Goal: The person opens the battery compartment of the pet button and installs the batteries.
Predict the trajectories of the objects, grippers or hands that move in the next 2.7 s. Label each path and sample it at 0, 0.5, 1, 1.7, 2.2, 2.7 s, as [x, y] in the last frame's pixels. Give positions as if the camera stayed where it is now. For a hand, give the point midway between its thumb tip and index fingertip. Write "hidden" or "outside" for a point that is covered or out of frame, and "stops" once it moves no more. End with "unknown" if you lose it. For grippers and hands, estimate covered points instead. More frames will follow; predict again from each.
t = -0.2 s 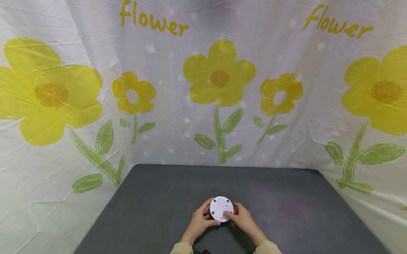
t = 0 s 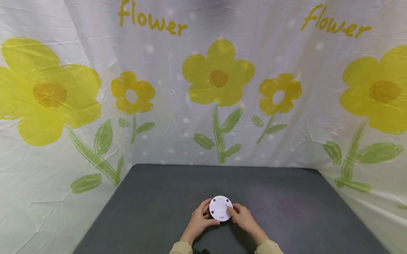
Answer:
blue and white round pet button: [221, 208] [222, 208] [226, 205] [228, 200] [227, 205] [228, 205]
left hand: [213, 210] [214, 212] [214, 201] [218, 200] [219, 205] [220, 206]
right hand: [224, 207] [225, 206] [232, 200] [230, 199] [228, 205] [230, 206]

